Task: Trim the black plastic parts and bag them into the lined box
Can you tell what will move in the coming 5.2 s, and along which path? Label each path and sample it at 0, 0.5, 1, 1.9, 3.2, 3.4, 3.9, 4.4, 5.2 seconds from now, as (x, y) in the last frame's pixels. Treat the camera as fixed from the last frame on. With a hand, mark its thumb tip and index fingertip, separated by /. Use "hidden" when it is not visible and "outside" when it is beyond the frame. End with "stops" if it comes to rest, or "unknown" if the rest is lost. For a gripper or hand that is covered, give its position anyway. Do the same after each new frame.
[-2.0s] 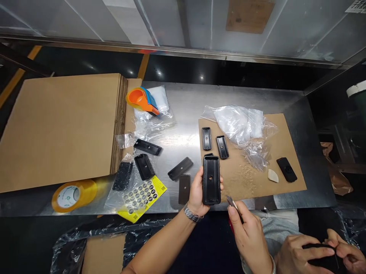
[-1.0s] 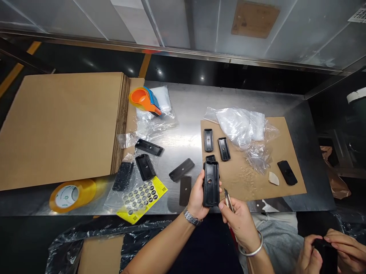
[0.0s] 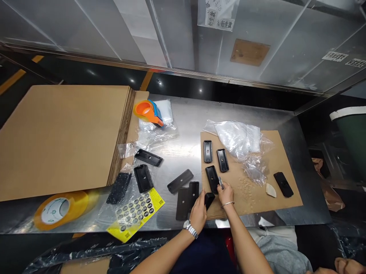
small trimming knife: (221, 183) (234, 195) (234, 206) (234, 220) (231, 223) (230, 224) (229, 223) (229, 222) (233, 218)
black plastic shell: (209, 199) (210, 191) hidden hidden hidden hidden hidden hidden hidden
black plastic shell: (213, 179) (222, 186) (216, 191) (215, 192) (211, 193) (210, 194) (209, 194) (211, 194) (213, 197)
left hand: (203, 207)/(205, 189) (210, 195)/(209, 182) (210, 181)/(222, 185) (209, 180)/(222, 180) (201, 184)/(217, 184) (201, 183)/(216, 184) (199, 184)/(215, 184) (205, 181)/(217, 183) (208, 182)/(221, 187)
right hand: (220, 186)/(219, 189) (230, 194)/(231, 201) (227, 205)/(224, 207) (236, 227)/(236, 217) (236, 229)/(235, 217) (234, 229)/(233, 216) (233, 229)/(232, 217) (233, 227)/(233, 216) (225, 220)/(226, 222)

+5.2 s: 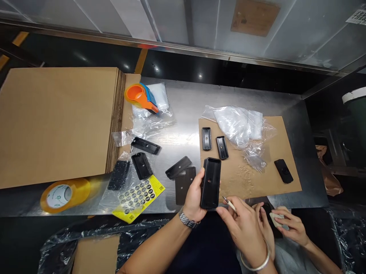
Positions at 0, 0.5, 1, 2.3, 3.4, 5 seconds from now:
small trimming knife: (230, 204) (234, 213) (227, 212) (212, 209) (217, 213) (220, 219)
black plastic shell: (210, 183) (209, 184) (207, 181) (196, 183) (197, 180) hidden
left hand: (205, 169)/(219, 174) (204, 169)/(217, 176) (198, 169)/(212, 174) (180, 182)/(200, 173) (179, 181)/(194, 165) unknown
right hand: (223, 206)/(223, 208) (221, 207)/(218, 208) (218, 211)/(216, 212) (217, 213)/(219, 224) (221, 225)/(217, 206) (261, 219)/(253, 200)

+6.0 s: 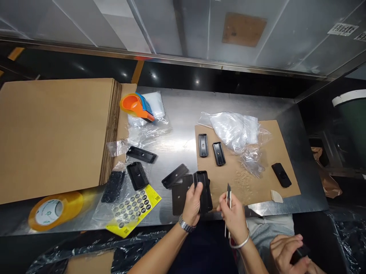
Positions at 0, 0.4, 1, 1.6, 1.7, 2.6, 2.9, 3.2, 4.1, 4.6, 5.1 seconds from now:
small trimming knife: (229, 199) (227, 159) (241, 180) (229, 207) (221, 213) (213, 215) (212, 217) (214, 217) (210, 222) (210, 222) (217, 214)
black plastic shell: (202, 190) (207, 175) (213, 165) stops
black plastic shell: (219, 154) (219, 154) (226, 168) (209, 177) (208, 178) (204, 179) (204, 180) (201, 180) (192, 186) (191, 189) (203, 181)
left hand: (201, 185)/(206, 185) (206, 171)/(205, 165) (214, 168)/(212, 161) (196, 165)/(215, 163) (194, 167)/(214, 164) (191, 169)/(213, 170) (190, 171)/(212, 171) (185, 173)/(207, 169) (171, 188)/(189, 167) (172, 193)/(187, 170) (191, 172)/(209, 173)
right hand: (221, 197)/(219, 200) (224, 159)/(224, 161) (234, 178)/(232, 179) (230, 214)/(224, 225) (222, 220)/(215, 229) (214, 225)/(203, 227) (211, 224)/(203, 231) (214, 222)/(203, 229) (261, 210)/(243, 199) (268, 209)/(245, 197) (281, 200)/(264, 195)

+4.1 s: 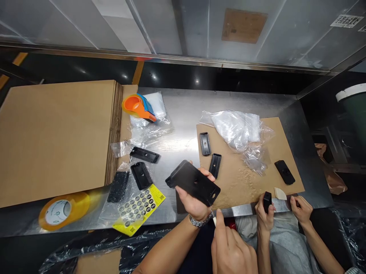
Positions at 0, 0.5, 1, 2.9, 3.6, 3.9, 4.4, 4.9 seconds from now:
small trimming knife: (214, 219) (215, 219) (221, 211) (258, 218) (265, 225) (255, 227) (252, 224) (252, 224)
black plastic shell: (197, 183) (195, 186) (206, 179) (239, 194) (241, 191) stops
left hand: (175, 186)/(193, 165) (176, 191)/(191, 169) (194, 170)/(212, 171) (232, 180)/(244, 189) (238, 176)/(253, 179) (236, 174)/(250, 176) (235, 173)/(248, 177) (235, 176)/(247, 181)
right hand: (265, 206)/(246, 196) (272, 206)/(249, 194) (285, 196)/(268, 192) (251, 212)/(249, 209) (267, 236)/(264, 216) (259, 238)/(255, 219) (256, 238)/(252, 222) (257, 238)/(252, 223)

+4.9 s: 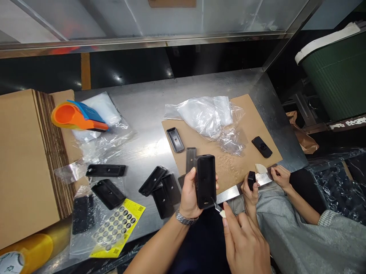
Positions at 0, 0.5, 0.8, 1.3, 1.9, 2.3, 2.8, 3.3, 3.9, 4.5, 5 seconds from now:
small trimming knife: (221, 212) (222, 214) (222, 209) (235, 205) (237, 207) (234, 199) (226, 196) (229, 214) (240, 190) (236, 192) (233, 197)
black plastic shell: (206, 181) (206, 182) (207, 180) (207, 179) (212, 179) (209, 180) (204, 179) (212, 176) (222, 171) (222, 171) (217, 171)
left hand: (196, 168)/(212, 170) (197, 170)/(213, 170) (200, 166)/(213, 171) (203, 167)/(216, 170) (209, 168)/(218, 171) (203, 169)/(215, 175) (197, 168)/(213, 177) (206, 166)/(216, 170) (218, 161)/(227, 166) (220, 160)/(228, 165) (212, 159)/(225, 158)
right hand: (227, 226)/(221, 212) (228, 227)/(221, 213) (230, 223)/(224, 209) (227, 207)/(222, 196) (228, 198)/(223, 201) (220, 193)/(220, 194) (213, 192)/(213, 195) (223, 203)/(220, 192) (240, 195)/(234, 198) (237, 195)/(233, 202) (236, 201)/(233, 206)

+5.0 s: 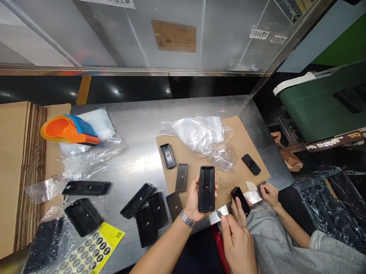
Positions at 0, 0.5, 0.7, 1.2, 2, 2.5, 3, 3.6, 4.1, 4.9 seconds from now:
small trimming knife: (220, 215) (216, 215) (215, 215) (208, 214) (199, 202) (200, 202) (186, 215) (183, 215) (189, 178) (181, 168)
black plastic shell: (206, 189) (203, 190) (201, 190) (194, 192) (182, 189) (177, 187) (174, 188) (167, 188) (161, 185) (144, 174)
black plastic shell: (168, 156) (168, 156) (168, 156) (168, 156) (168, 156) (168, 156) (168, 156) (168, 156) (168, 156) (172, 167)
left hand: (202, 176)/(215, 175) (197, 177)/(209, 179) (194, 178)/(206, 179) (184, 185)/(200, 183) (173, 182)/(189, 183) (170, 178)/(183, 180) (169, 177)/(181, 180) (160, 178)/(175, 180) (160, 179)/(155, 174) (157, 165)/(172, 161)
right hand: (224, 220)/(220, 226) (220, 224)/(218, 232) (234, 209)/(227, 218) (210, 217)/(208, 232) (195, 203)/(198, 211) (192, 203)/(191, 209) (185, 211)/(180, 208) (182, 210)/(177, 206) (183, 176)/(186, 181) (178, 168)/(178, 171)

